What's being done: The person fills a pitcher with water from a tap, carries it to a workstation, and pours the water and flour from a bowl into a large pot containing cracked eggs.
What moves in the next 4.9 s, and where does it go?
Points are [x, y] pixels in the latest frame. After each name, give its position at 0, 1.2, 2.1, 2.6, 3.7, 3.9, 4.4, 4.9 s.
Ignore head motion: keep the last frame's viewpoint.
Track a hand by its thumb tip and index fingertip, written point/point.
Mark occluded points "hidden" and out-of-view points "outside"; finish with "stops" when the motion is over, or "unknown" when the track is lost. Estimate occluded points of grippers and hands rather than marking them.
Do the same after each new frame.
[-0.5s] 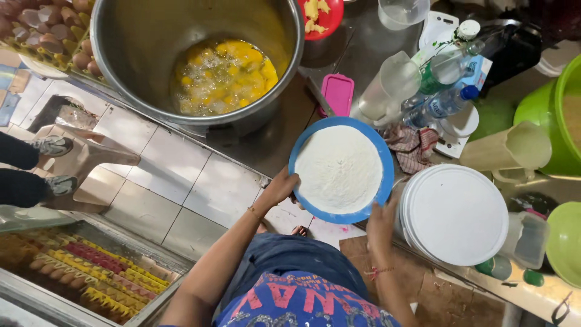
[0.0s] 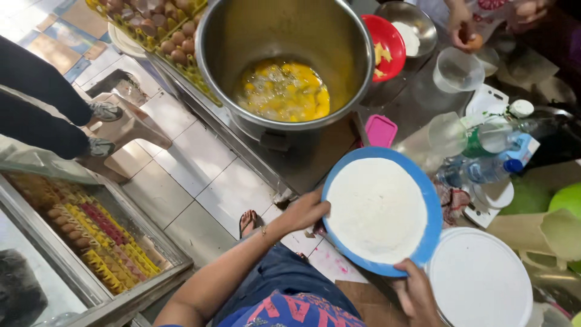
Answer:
blue plastic bowl: [381, 211] [314, 122] [309, 78] [315, 65] [326, 58] [404, 78] [375, 221] [372, 218]
left hand: [327, 207]/[331, 202] [226, 16]/outside [245, 16]/[262, 1] outside outside outside [244, 13]/outside [244, 11]/outside
right hand: [395, 264]/[396, 244] [320, 43]/[312, 38] [314, 58]/[279, 24] [308, 71]/[313, 4] [327, 65]/[353, 31] [380, 102]/[373, 113] [341, 234]/[340, 232] [417, 144]/[410, 140]

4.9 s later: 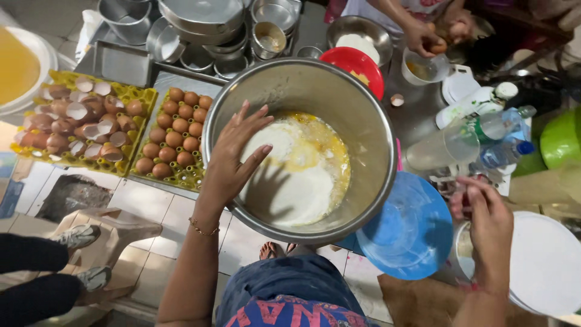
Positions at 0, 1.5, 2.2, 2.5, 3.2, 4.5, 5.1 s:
small steel bowl: [360, 41] [345, 19] [313, 117] [305, 159] [450, 209] [404, 231] [404, 231]
large steel mixing pot: [300, 151] [300, 151] [300, 151] [300, 151] [300, 151] [289, 157] [282, 157]
left hand: [270, 147]/[273, 119] [276, 145]/[255, 101] [214, 135]/[199, 93] [176, 149]/[188, 101] [212, 183]/[222, 134] [269, 241]/[283, 237] [205, 205]/[195, 167]
right hand: [469, 187]/[456, 181] [380, 46]/[382, 49] [377, 136]/[379, 128] [369, 171]/[372, 171] [433, 267]/[435, 269] [347, 220]/[348, 229] [340, 222]/[341, 225]

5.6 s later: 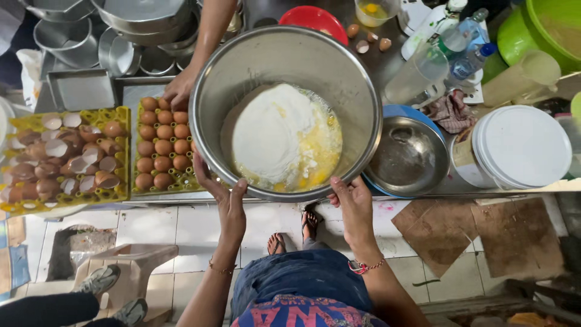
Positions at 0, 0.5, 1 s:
large steel mixing pot: [285, 114] [297, 118] [286, 118]
left hand: [244, 179]/[191, 154] [237, 176]/[190, 145] [213, 137]/[189, 107]
right hand: [333, 177]/[335, 182] [325, 201]/[322, 206] [367, 93]/[363, 100]

